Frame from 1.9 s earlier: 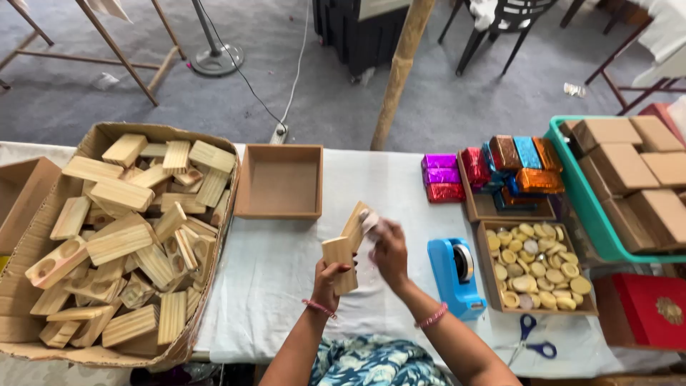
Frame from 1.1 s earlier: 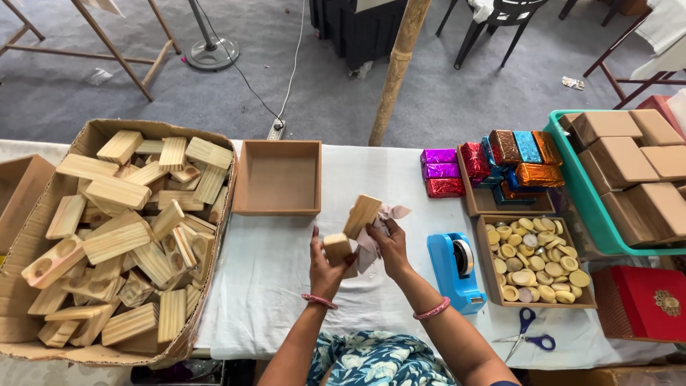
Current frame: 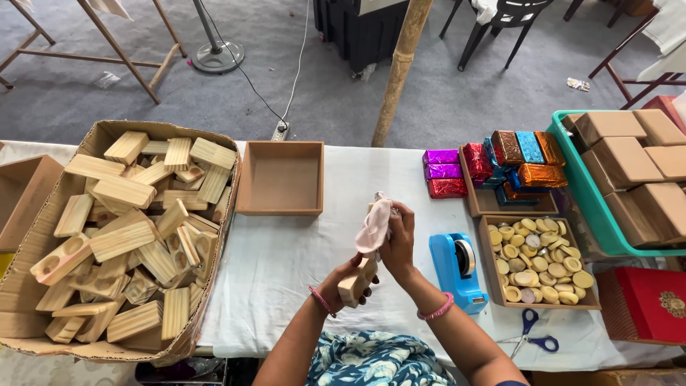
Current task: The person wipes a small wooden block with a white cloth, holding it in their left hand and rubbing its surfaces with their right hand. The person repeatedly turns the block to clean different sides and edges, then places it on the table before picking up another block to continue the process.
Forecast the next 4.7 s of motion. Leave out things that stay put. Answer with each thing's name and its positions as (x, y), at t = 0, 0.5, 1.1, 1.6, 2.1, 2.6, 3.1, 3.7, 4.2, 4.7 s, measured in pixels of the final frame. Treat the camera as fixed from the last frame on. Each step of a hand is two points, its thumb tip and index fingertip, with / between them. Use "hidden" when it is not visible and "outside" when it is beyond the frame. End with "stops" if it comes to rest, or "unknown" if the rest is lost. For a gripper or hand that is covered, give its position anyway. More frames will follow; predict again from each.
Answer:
small wooden block with swivel lid: (361, 270) (351, 237) (351, 261) (353, 259) (342, 233) (356, 242) (343, 235) (355, 263) (348, 242) (348, 244)
white cloth: (374, 227) (351, 269) (376, 237) (375, 238) (344, 251) (364, 273) (355, 280) (384, 267) (357, 271) (358, 270)
left hand: (359, 254)/(376, 266) (349, 245)/(356, 234) (349, 252)/(357, 232) (353, 256)/(356, 232) (328, 236)/(333, 221) (354, 248)/(349, 229) (333, 235)/(334, 220) (343, 244)/(367, 254) (334, 236)/(353, 234) (340, 241)/(355, 241)
right hand: (373, 224)/(380, 212) (359, 274)/(357, 261) (367, 244)/(370, 230) (377, 239)/(383, 235) (351, 261)/(347, 246) (363, 262)/(360, 249) (351, 275)/(348, 265) (377, 241)/(370, 227) (350, 274)/(349, 266) (360, 266)/(354, 259)

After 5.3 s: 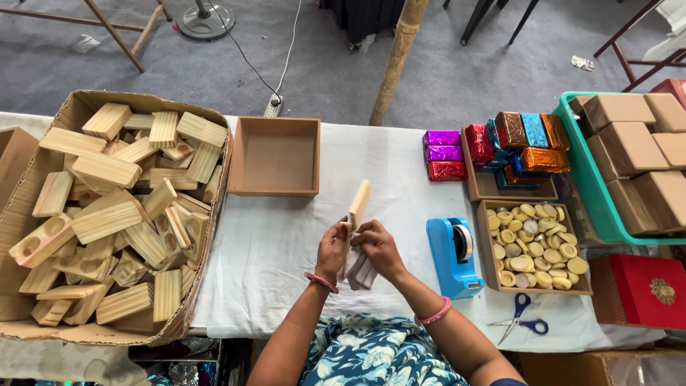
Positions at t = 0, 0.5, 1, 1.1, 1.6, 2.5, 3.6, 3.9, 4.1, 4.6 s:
small wooden block with swivel lid: (352, 225) (338, 220) (363, 227) (360, 227) (341, 221) (354, 227) (354, 234) (359, 236) (344, 224) (344, 230)
white cloth: (361, 268) (354, 267) (362, 271) (363, 264) (361, 280) (370, 244) (367, 257) (371, 258) (358, 251) (349, 250)
left hand: (344, 227)/(352, 223) (331, 218)/(335, 209) (362, 235)/(355, 215) (359, 230)/(356, 218) (333, 220)/(333, 211) (347, 219)/(346, 215) (357, 260)/(347, 222) (362, 259)/(351, 227) (357, 241)/(344, 225) (324, 217)/(352, 227)
right hand: (361, 246)/(356, 241) (351, 260)/(351, 253) (364, 235)/(360, 236) (364, 235)/(368, 233) (357, 257)/(356, 251) (370, 239)/(370, 224) (366, 239)/(363, 227) (369, 234)/(364, 228) (362, 251)/(358, 242) (356, 253)/(350, 243)

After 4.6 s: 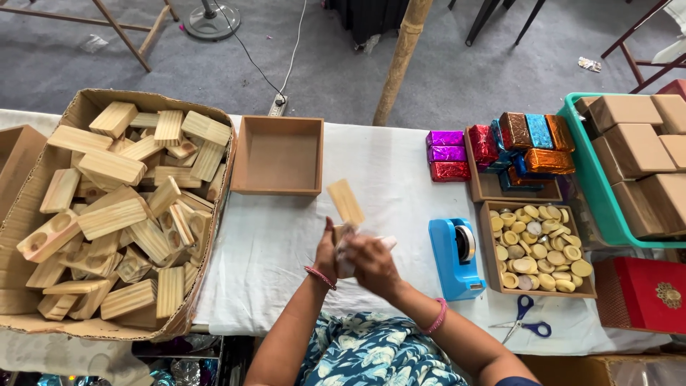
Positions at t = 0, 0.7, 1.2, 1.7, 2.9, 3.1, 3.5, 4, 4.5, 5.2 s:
small wooden block with swivel lid: (344, 231) (349, 262) (343, 257) (337, 252) (312, 229) (307, 224) (315, 221) (341, 226) (321, 226) (342, 226)
white cloth: (349, 251) (377, 217) (366, 246) (367, 271) (344, 258) (338, 265) (335, 252) (354, 234) (339, 259) (364, 251)
left hand: (325, 218)/(352, 227) (347, 234)/(364, 251) (337, 232)/(354, 242) (323, 228)/(344, 231) (284, 223)/(303, 213) (292, 220)/(286, 208) (303, 212)/(284, 203) (341, 227)/(339, 207) (300, 208)/(327, 204) (328, 218)/(318, 205)
right hand: (357, 254)/(351, 244) (374, 229)/(368, 222) (365, 244)/(359, 235) (365, 250)/(361, 238) (347, 247)/(344, 239) (347, 248)/(348, 243) (341, 262)/(337, 257) (358, 233)/(350, 228) (350, 268)/(344, 263) (351, 238)/(355, 227)

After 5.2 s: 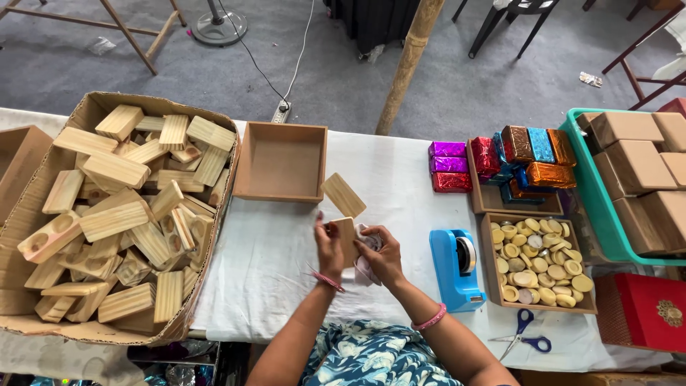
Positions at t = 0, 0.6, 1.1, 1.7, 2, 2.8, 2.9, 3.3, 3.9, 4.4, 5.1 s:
small wooden block with swivel lid: (345, 234) (353, 235) (353, 230) (341, 229) (340, 231) (364, 258) (363, 258) (349, 235) (328, 236) (335, 244) (363, 258)
white cloth: (367, 259) (371, 257) (366, 262) (349, 267) (369, 279) (394, 212) (401, 220) (354, 258) (358, 270) (373, 246) (388, 210)
left hand: (331, 225)/(322, 212) (342, 221)/(338, 217) (348, 226)/(361, 227) (328, 223)/(343, 222) (335, 228)/(338, 218) (360, 241)/(372, 234) (357, 240)/(373, 234) (326, 219)/(347, 215) (311, 220)/(319, 209) (333, 227)/(331, 212) (369, 267)/(374, 231)
right hand: (354, 247)/(358, 236) (370, 247)/(367, 234) (365, 248)/(369, 242) (355, 267)/(354, 265) (361, 258)/(364, 253) (387, 217)/(392, 200) (398, 209)/(405, 190) (356, 262)/(352, 253) (346, 262)/(346, 256) (373, 251)/(369, 233) (388, 211)/(392, 198)

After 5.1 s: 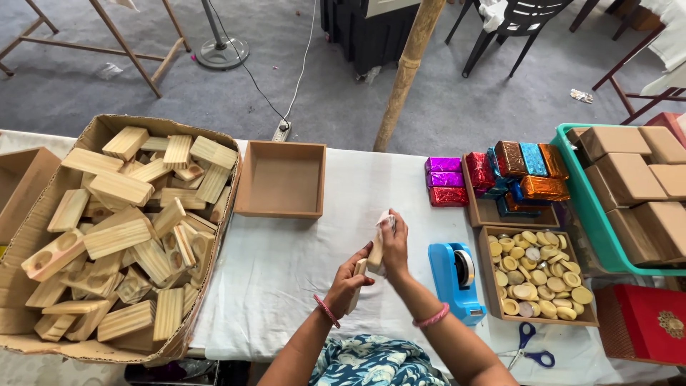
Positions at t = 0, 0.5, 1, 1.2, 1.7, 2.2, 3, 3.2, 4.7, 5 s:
small wooden block with swivel lid: (361, 270) (365, 265) (330, 242) (336, 241) (345, 243) (340, 241) (347, 246) (354, 245) (360, 263) (354, 253)
white cloth: (385, 223) (393, 252) (349, 255) (364, 285) (368, 282) (349, 253) (355, 296) (363, 255) (381, 223) (389, 277)
left hand: (367, 279)/(372, 243) (371, 275)/(372, 250) (321, 239)/(329, 234) (334, 235)/(332, 227) (352, 245)/(346, 228) (337, 240)/(348, 240) (342, 239)/(341, 227) (347, 243)/(361, 239) (361, 274)/(369, 251) (351, 245)/(343, 235)
right hand: (385, 224)/(389, 211) (392, 222)/(385, 222) (348, 264)/(351, 257) (344, 269)/(343, 266) (356, 263)/(350, 257) (355, 273)/(350, 256) (348, 271)/(353, 255) (368, 246)/(367, 232) (393, 220)/(395, 204) (394, 228)/(388, 233)

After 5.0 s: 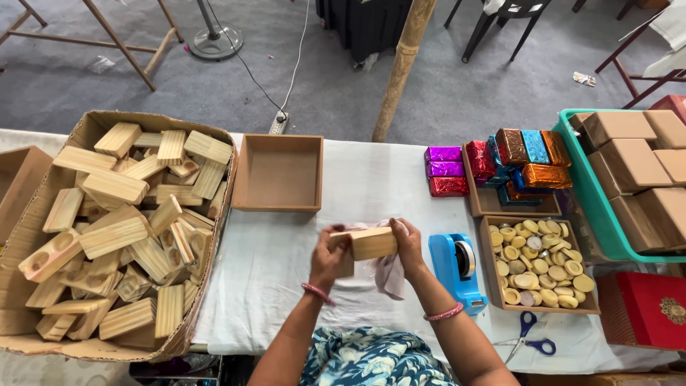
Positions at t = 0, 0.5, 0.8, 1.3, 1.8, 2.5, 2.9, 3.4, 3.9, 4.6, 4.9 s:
small wooden block with swivel lid: (353, 247) (339, 239) (348, 247) (354, 245) (364, 266) (357, 261) (365, 263) (343, 229) (361, 266) (326, 231) (346, 255)
white cloth: (388, 270) (361, 274) (364, 238) (372, 264) (389, 244) (373, 251) (385, 252) (359, 263) (384, 244) (342, 260) (366, 247)
left hand: (349, 239)/(341, 229) (327, 230)/(341, 226) (338, 234)/(355, 225) (346, 236)/(352, 225) (363, 250)/(370, 242) (357, 246)/(367, 233) (364, 250)/(369, 237) (336, 233)/(352, 230) (348, 246)/(367, 242) (310, 229)/(329, 225) (344, 245)/(354, 237)
right hand: (392, 221)/(386, 226) (345, 275)/(349, 266) (363, 239)/(368, 219) (377, 251)/(375, 240) (405, 219)/(400, 211) (358, 242)/(362, 220) (400, 229)/(392, 230) (358, 271)/(352, 254) (388, 218)/(390, 199) (338, 281)/(332, 257) (370, 241)/(366, 219)

